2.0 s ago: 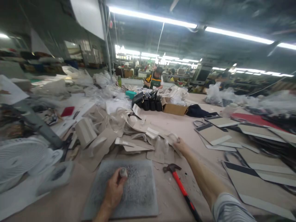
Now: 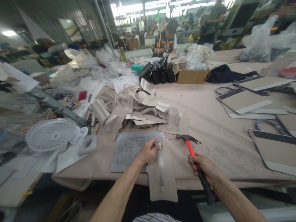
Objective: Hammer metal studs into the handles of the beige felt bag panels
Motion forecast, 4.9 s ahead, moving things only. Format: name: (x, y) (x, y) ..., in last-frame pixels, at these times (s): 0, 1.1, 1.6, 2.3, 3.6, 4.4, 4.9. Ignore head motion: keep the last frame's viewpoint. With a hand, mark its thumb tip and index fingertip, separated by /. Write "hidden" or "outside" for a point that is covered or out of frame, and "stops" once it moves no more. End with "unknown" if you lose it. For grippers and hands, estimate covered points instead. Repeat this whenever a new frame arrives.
claw hammer with red and black handle: (195, 160) (190, 155) (198, 162) (198, 162) (206, 136) (195, 157) (195, 157)
cylindrical metal punch tool: (158, 144) (159, 148) (155, 141) (157, 142) (159, 145) (159, 144) (104, 151)
beige felt panel with handle: (162, 173) (162, 174) (161, 171) (161, 171) (162, 170) (163, 171) (146, 155)
left hand: (159, 147)/(161, 145) (160, 150)/(163, 149) (159, 144)/(156, 140) (160, 144)/(160, 141) (160, 149)/(163, 147) (162, 149)/(161, 145) (108, 151)/(105, 146)
right hand: (190, 156)/(191, 158) (192, 158)/(193, 161) (161, 170)/(157, 168) (159, 168)/(161, 158) (199, 146)/(201, 149) (180, 164)/(174, 153) (155, 150)/(151, 146)

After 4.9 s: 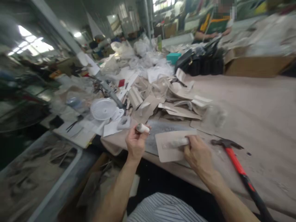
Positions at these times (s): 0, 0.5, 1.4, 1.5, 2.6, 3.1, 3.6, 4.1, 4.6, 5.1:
claw hammer with red and black handle: (239, 169) (239, 169) (239, 169) (239, 169) (239, 169) (240, 171) (246, 151) (291, 152) (233, 161) (239, 167)
cylindrical metal punch tool: (143, 129) (109, 133) (175, 134) (176, 134) (184, 136) (186, 137) (189, 140) (188, 141) (189, 141) (179, 126)
beige felt panel with handle: (218, 119) (218, 119) (218, 122) (223, 122) (187, 166) (188, 166) (188, 166) (187, 167) (187, 167) (183, 162)
left hand: (147, 129)/(143, 126) (114, 132)/(112, 131) (179, 136)/(177, 134) (179, 136)/(177, 133) (189, 139)/(186, 134) (189, 140)/(187, 135) (189, 144)/(193, 142) (188, 144)/(193, 142) (188, 145)/(192, 142) (185, 129)/(180, 126)
right hand: (187, 144)/(183, 139) (138, 176)/(130, 167) (223, 117)/(229, 112) (224, 117)/(228, 111) (191, 168)/(189, 157) (238, 173)/(240, 171) (233, 156)/(235, 163) (255, 155)/(248, 161) (233, 163)/(234, 166) (196, 160)/(192, 159)

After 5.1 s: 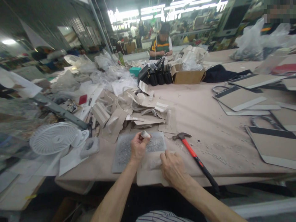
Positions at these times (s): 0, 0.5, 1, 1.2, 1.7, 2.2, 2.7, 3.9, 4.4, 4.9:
claw hammer with red and black handle: (194, 155) (194, 155) (193, 155) (192, 157) (184, 147) (178, 157) (184, 156) hidden hidden hidden
cylindrical metal punch tool: (145, 134) (154, 144) (153, 144) (154, 146) (155, 145) (155, 149) (155, 148) (122, 179) (123, 185) (109, 195)
beige felt panel with handle: (156, 168) (159, 171) (161, 172) (162, 173) (161, 172) (161, 173) (162, 173) hidden hidden hidden
left hand: (150, 137)/(147, 135) (157, 146)/(157, 143) (156, 147)/(156, 144) (156, 149)/(157, 146) (156, 149)/(158, 148) (156, 151)/(158, 151) (156, 151)/(159, 149) (127, 183)/(119, 173) (129, 198)/(121, 179) (111, 199)/(109, 189)
right hand: (165, 162)/(162, 162) (155, 168)/(157, 160) (195, 159)/(199, 159) (190, 160)/(192, 162) (182, 154)/(188, 160) (182, 160)/(186, 166) (185, 162)/(188, 167) unknown

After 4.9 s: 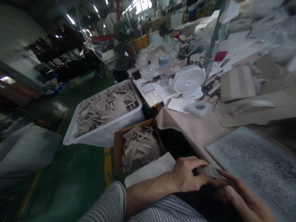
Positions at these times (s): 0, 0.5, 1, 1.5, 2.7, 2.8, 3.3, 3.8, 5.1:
cylindrical metal punch tool: (210, 172) (263, 207) outside outside outside outside outside outside outside
left hand: (213, 179)/(212, 167) (250, 202)/(271, 206) outside outside outside outside outside outside outside

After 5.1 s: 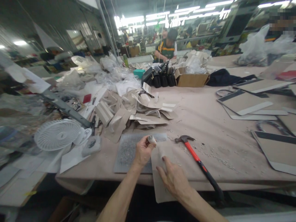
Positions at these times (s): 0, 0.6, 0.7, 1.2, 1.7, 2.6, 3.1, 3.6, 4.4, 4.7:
claw hammer with red and black handle: (197, 158) (197, 158) (196, 158) (191, 150) (229, 133) (195, 157) stops
cylindrical metal punch tool: (152, 141) (155, 145) (156, 145) (159, 147) (158, 148) (157, 147) (112, 176) (116, 170) (137, 142) (137, 141)
beige felt panel with handle: (164, 171) (163, 175) (163, 175) (163, 175) (163, 175) (162, 173) (139, 148) hidden hidden hidden
left hand: (156, 142)/(154, 138) (158, 148)/(158, 145) (158, 148)/(158, 145) (160, 151)/(162, 148) (159, 151)/(161, 149) (160, 151)/(159, 146) (116, 180)/(114, 168) (118, 173)/(117, 163) (139, 142)/(139, 140) (139, 142)/(139, 140)
right hand: (161, 166)/(162, 160) (193, 159)/(197, 156) (198, 162)/(202, 161) (188, 155)/(191, 161) (205, 147)/(206, 151) (164, 174)/(156, 170) (141, 143)/(140, 134) (120, 198)/(115, 198) (149, 123)/(146, 118) (149, 117)/(149, 120)

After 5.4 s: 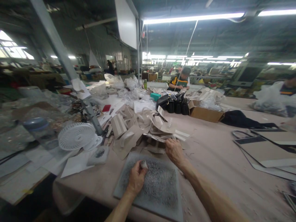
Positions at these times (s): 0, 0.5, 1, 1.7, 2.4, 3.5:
cylindrical metal punch tool: (144, 165) (143, 165) (143, 166) (163, 174) (166, 178) (166, 180)
beige felt panel with handle: (158, 139) (179, 156) (169, 212) (170, 217) (170, 220) (168, 220)
left hand: (146, 167)/(145, 163) (145, 167)/(145, 164) (146, 168)/(144, 165) (168, 177)/(164, 171) (167, 183)/(169, 178) (166, 185)/(169, 180)
right hand: (166, 143)/(165, 147) (190, 145)/(189, 152) (182, 194)/(181, 183) (189, 205)/(190, 194) (204, 202)/(207, 212) (209, 214)/(211, 219)

